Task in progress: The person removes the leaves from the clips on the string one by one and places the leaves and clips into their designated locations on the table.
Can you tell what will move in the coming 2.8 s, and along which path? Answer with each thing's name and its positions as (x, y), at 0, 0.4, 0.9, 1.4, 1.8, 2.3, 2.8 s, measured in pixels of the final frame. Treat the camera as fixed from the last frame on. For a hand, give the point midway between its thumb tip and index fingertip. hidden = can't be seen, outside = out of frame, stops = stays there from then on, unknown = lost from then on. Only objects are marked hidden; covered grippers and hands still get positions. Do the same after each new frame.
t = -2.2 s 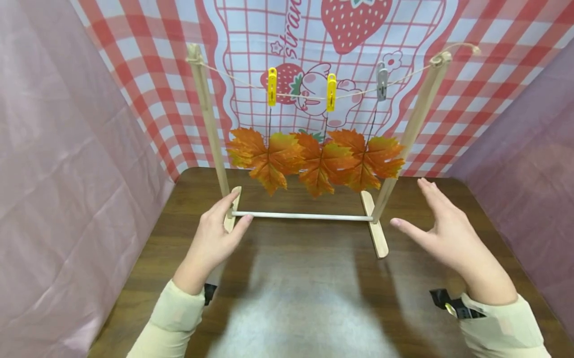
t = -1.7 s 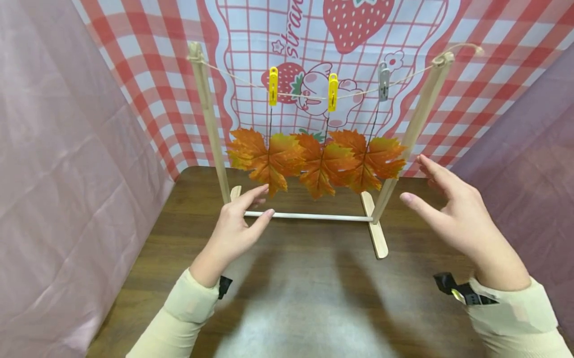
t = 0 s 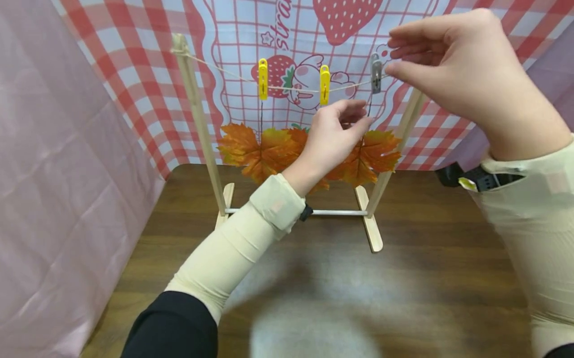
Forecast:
gray clothespin: (377, 76) (377, 76) (376, 76) (374, 76) (375, 71) (377, 63) (385, 49)
orange maple leaf: (366, 156) (366, 156) (368, 156) (370, 155) (371, 156) (373, 161) (376, 171)
left hand: (374, 112) (374, 103) (381, 105) (381, 110) (385, 108) (388, 116) (395, 126)
right hand: (391, 57) (384, 50) (379, 66) (378, 68) (378, 59) (379, 49) (389, 34)

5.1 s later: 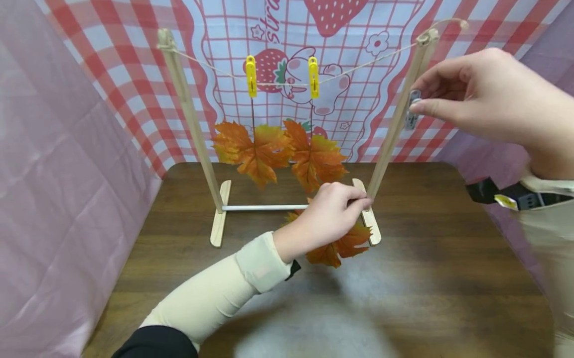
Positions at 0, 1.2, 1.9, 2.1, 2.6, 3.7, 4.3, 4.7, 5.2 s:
gray clothespin: (413, 111) (370, 183) (356, 215) (349, 217) (342, 224) hidden hidden hidden (344, 238)
orange maple leaf: (336, 243) (244, 278) (228, 287) (227, 289) (230, 296) (232, 299) (232, 299) (231, 299) (227, 298)
left hand: (376, 205) (287, 233) (267, 248) (266, 250) (270, 254) (268, 252) (268, 251) (270, 244) (277, 223)
right hand: (420, 104) (369, 181) (352, 216) (348, 220) (347, 227) (345, 235) (344, 238) (344, 233) (347, 216)

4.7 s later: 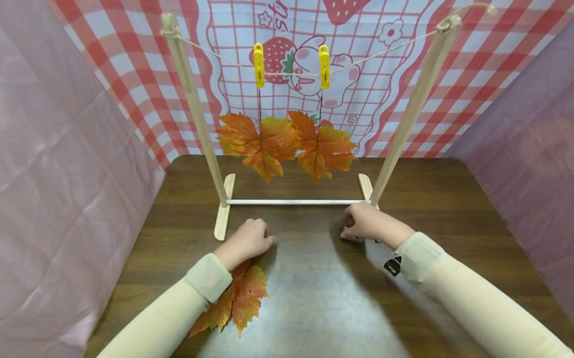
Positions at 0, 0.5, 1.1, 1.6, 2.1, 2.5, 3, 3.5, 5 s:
left hand: (275, 240) (282, 219) (286, 203) (288, 189) (293, 177) (303, 165) (312, 143) (316, 125) (330, 100)
right hand: (350, 230) (354, 212) (368, 189) (377, 169) (379, 149) (375, 136) (372, 106) (365, 83) (328, 54)

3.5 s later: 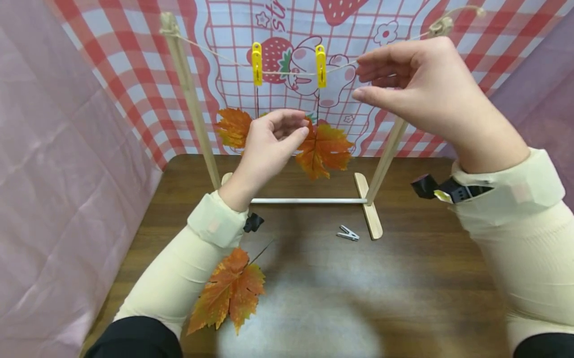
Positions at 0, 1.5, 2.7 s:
left hand: (313, 124) (327, 100) (333, 104)
right hand: (360, 83) (325, 54) (322, 50)

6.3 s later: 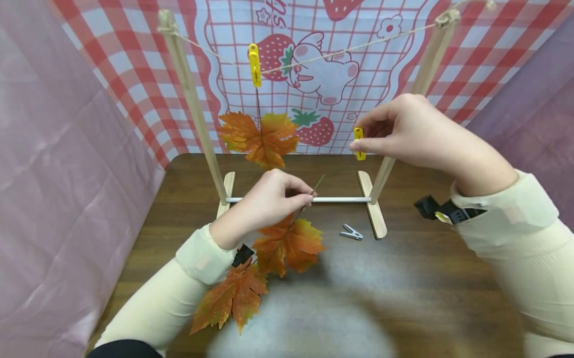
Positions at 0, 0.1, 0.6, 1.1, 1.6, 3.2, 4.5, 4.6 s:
yellow clothespin: (360, 144) (360, 149) (361, 162) (359, 178) (354, 198) (348, 243) (344, 240) (344, 239)
orange maple leaf: (289, 245) (284, 246) (265, 253) (245, 261) (234, 269) (232, 279) stops
left hand: (319, 198) (316, 200) (304, 205) (285, 214) (267, 220) (259, 234) stops
right hand: (356, 144) (357, 148) (355, 162) (355, 177) (350, 195) (345, 243) stops

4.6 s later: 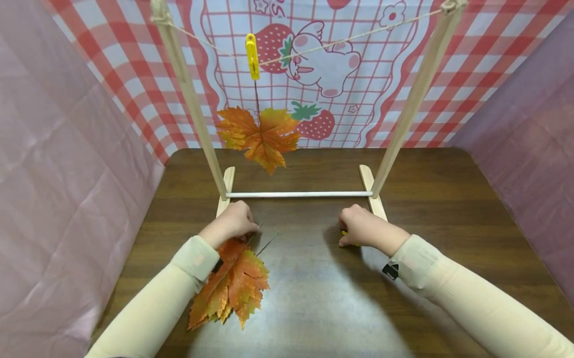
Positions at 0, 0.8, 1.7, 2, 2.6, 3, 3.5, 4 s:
left hand: (261, 231) (266, 207) (266, 186) (262, 177) (253, 156) (249, 142) (246, 119) unknown
right hand: (349, 238) (342, 213) (338, 179) (336, 168) (330, 144) (323, 123) (308, 91) unknown

